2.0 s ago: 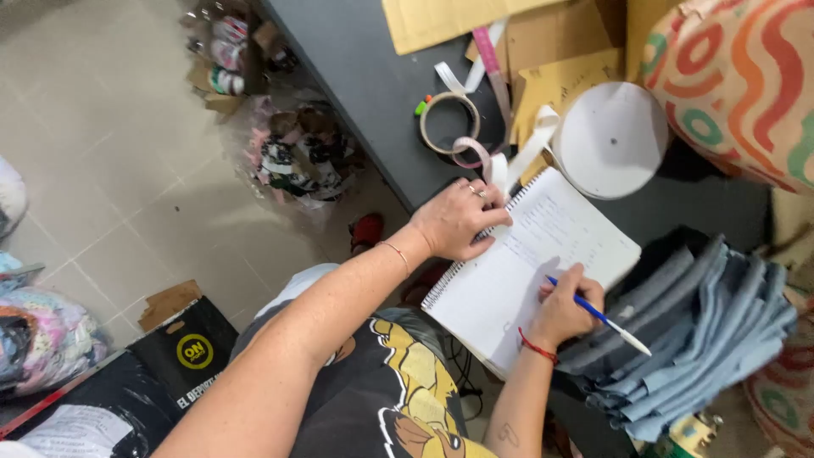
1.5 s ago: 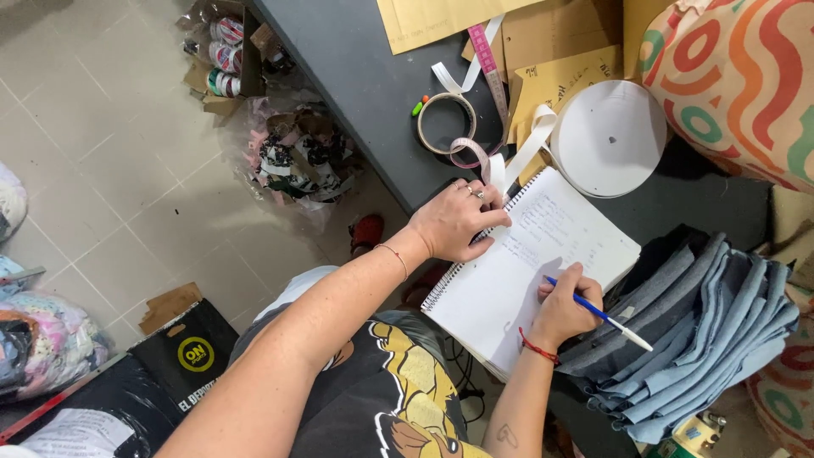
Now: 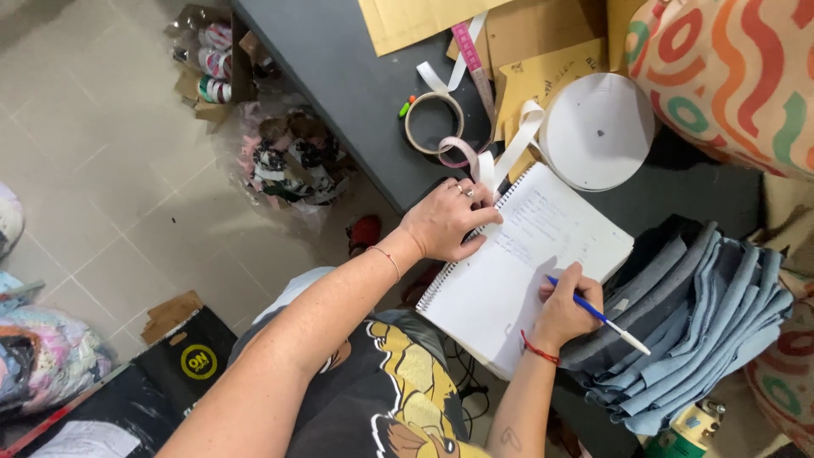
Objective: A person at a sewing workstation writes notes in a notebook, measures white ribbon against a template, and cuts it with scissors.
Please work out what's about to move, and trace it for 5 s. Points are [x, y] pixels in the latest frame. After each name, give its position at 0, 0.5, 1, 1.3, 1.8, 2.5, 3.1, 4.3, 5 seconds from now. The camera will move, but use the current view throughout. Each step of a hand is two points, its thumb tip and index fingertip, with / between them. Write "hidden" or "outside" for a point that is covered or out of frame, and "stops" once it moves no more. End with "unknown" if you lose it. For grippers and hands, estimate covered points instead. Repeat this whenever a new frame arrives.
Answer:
right hand: [578, 265]/[562, 280] [578, 265]/[562, 281] [585, 270]/[567, 285] [587, 270]/[568, 285] [587, 273]/[569, 287] [589, 275]/[568, 287] [590, 275]/[571, 289] [593, 279]/[575, 293] [596, 280]/[575, 292]

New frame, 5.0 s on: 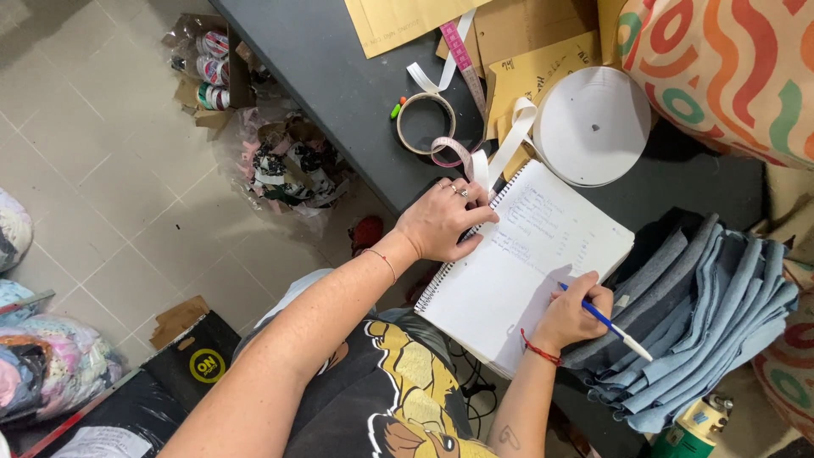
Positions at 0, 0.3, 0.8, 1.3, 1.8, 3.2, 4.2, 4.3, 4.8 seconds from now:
spiral notebook: [523, 265] [523, 265] [533, 278] [532, 282] outside outside stops
blue and white pen: [605, 321] [609, 323] [627, 322] [656, 373] [526, 81] outside stops
white ribbon from flat roll: [510, 145] [510, 145] [510, 145] [510, 145] [510, 145] [546, 235] [539, 200] [536, 196] [513, 198]
left hand: [480, 238]/[488, 219] [480, 237]/[489, 219] [463, 265]/[447, 250] [417, 310]/[424, 291] outside [583, 229]/[696, 197] [549, 148]/[551, 123] [543, 152]/[549, 125] [501, 137]/[484, 142]
right hand: [594, 276]/[573, 289] [598, 277]/[576, 290] [605, 272]/[585, 287] [627, 317]/[646, 334] [487, 140]/[506, 129] [623, 294]/[614, 274] [702, 362]/[696, 350] [701, 358]/[694, 344] [652, 321]/[650, 311]

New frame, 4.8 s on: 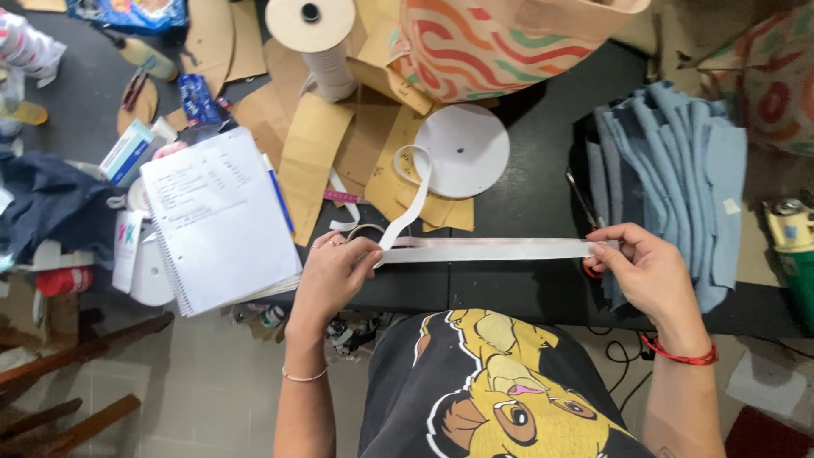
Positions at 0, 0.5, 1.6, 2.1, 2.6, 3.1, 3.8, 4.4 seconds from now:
white ribbon from flat roll: [439, 253] [390, 205] [398, 196] stops
cardboard spool of white ribbon: [320, 45] [320, 45] [321, 201] [296, 253] [246, 241] [228, 146] [243, 157] [254, 160]
white ribbon strand from spool: hidden hidden [354, 149] [390, 269] [377, 296] [413, 277] [417, 277] [491, 285]
left hand: [379, 252]/[375, 262] [313, 164]/[304, 149] [323, 207]/[311, 174] [304, 265]/[276, 239] [236, 247]/[220, 232] [238, 152]/[209, 140] [265, 169]/[213, 158] [461, 276]/[446, 284]
right hand: [595, 245]/[589, 239] [522, 213]/[526, 178] [399, 200]/[360, 127] [426, 258]/[416, 258] [439, 379]/[426, 385] [521, 257]/[509, 269] [495, 293]/[492, 291] [542, 296]/[535, 290]

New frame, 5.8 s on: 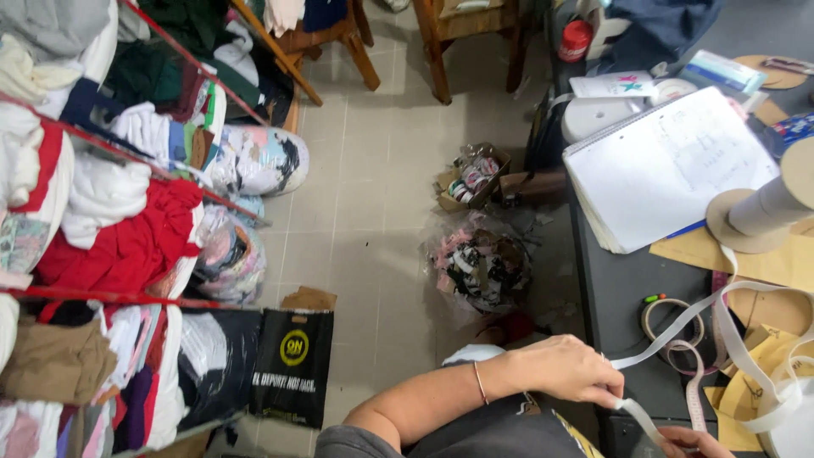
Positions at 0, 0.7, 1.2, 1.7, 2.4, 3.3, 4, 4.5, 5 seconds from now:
white ribbon strand from spool: [649, 354] [659, 330] [655, 327] [660, 341] hidden hidden hidden hidden hidden
left hand: [613, 403]/[613, 397] [658, 408]/[650, 403] [662, 411]/[657, 405] [539, 328]/[567, 292] [315, 116]/[328, 110] outside outside outside outside
right hand: [690, 449]/[686, 432] [705, 445]/[704, 427] [681, 451]/[679, 432] [642, 394]/[644, 373] [334, 86]/[333, 89] outside outside outside outside

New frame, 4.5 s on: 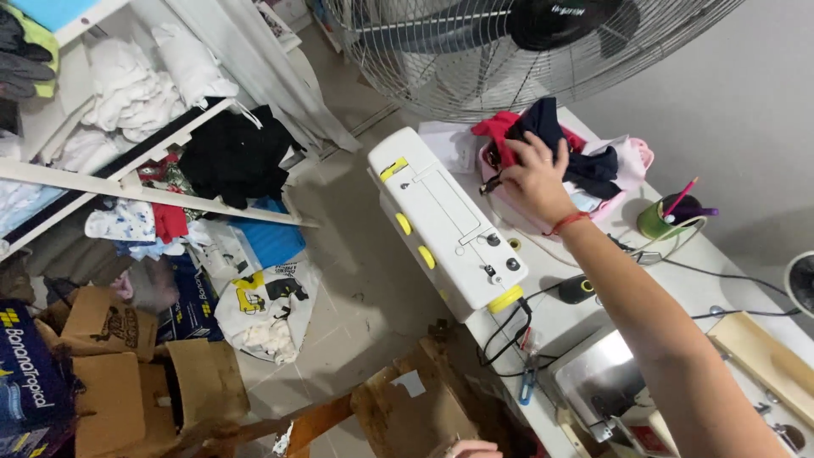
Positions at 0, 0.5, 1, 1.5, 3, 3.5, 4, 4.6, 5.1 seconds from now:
leopard print garment: [492, 178] [558, 169] [585, 191] [585, 227] [565, 391] [546, 332] [568, 239] [568, 239] hidden
dark navy garment: [560, 142] [578, 140] [598, 137] [598, 137] [598, 137] [598, 137] [598, 137] hidden hidden
left hand: [491, 448]/[512, 451] [556, 382]/[567, 377] [559, 147]/[557, 155] [576, 228]/[619, 221] outside [604, 344]/[561, 313] [703, 449]/[692, 427] outside unknown
right hand: [505, 184]/[506, 178] [600, 122]/[595, 118] [676, 186]/[673, 186] [659, 263]/[623, 235] outside [730, 457]/[762, 404] outside outside unknown

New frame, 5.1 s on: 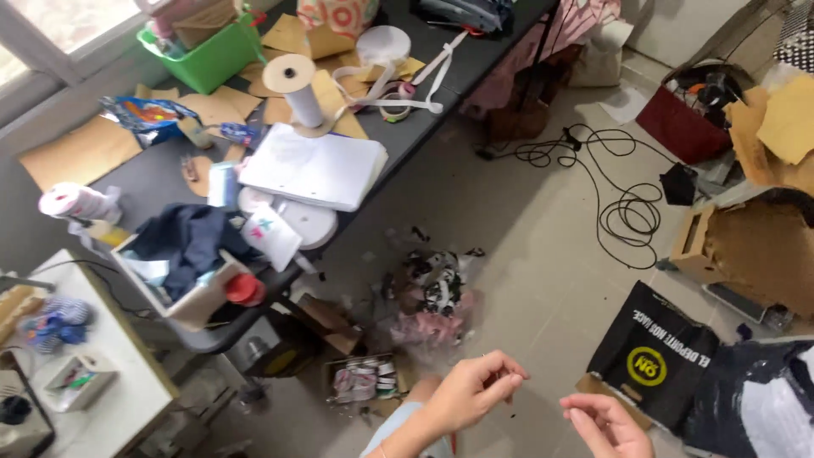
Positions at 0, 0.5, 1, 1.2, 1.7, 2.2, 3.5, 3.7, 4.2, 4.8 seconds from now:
white ribbon strand from spool: [426, 95] [426, 95] [426, 95] [426, 95] [426, 95] [426, 95] [423, 111] [429, 99] [439, 60] [454, 50]
stack of blue and gray fabric: [468, 10] [468, 10] [468, 10] [468, 10] outside outside outside stops
left hand: [517, 378]/[521, 381] [554, 161]/[555, 163] [519, 10]/[505, 20] outside/[455, 10] outside outside/[437, 4] [436, 89]/[431, 91] [454, 68]/[451, 72] [475, 24]/[470, 28] [434, 60]/[434, 64]
right hand: [573, 409]/[566, 402] [625, 193]/[619, 193] [578, 1]/outside outside outside outside [486, 11]/[476, 8] [470, 10]/[462, 7] [478, 18]/[474, 18] [485, 22]/[488, 23]

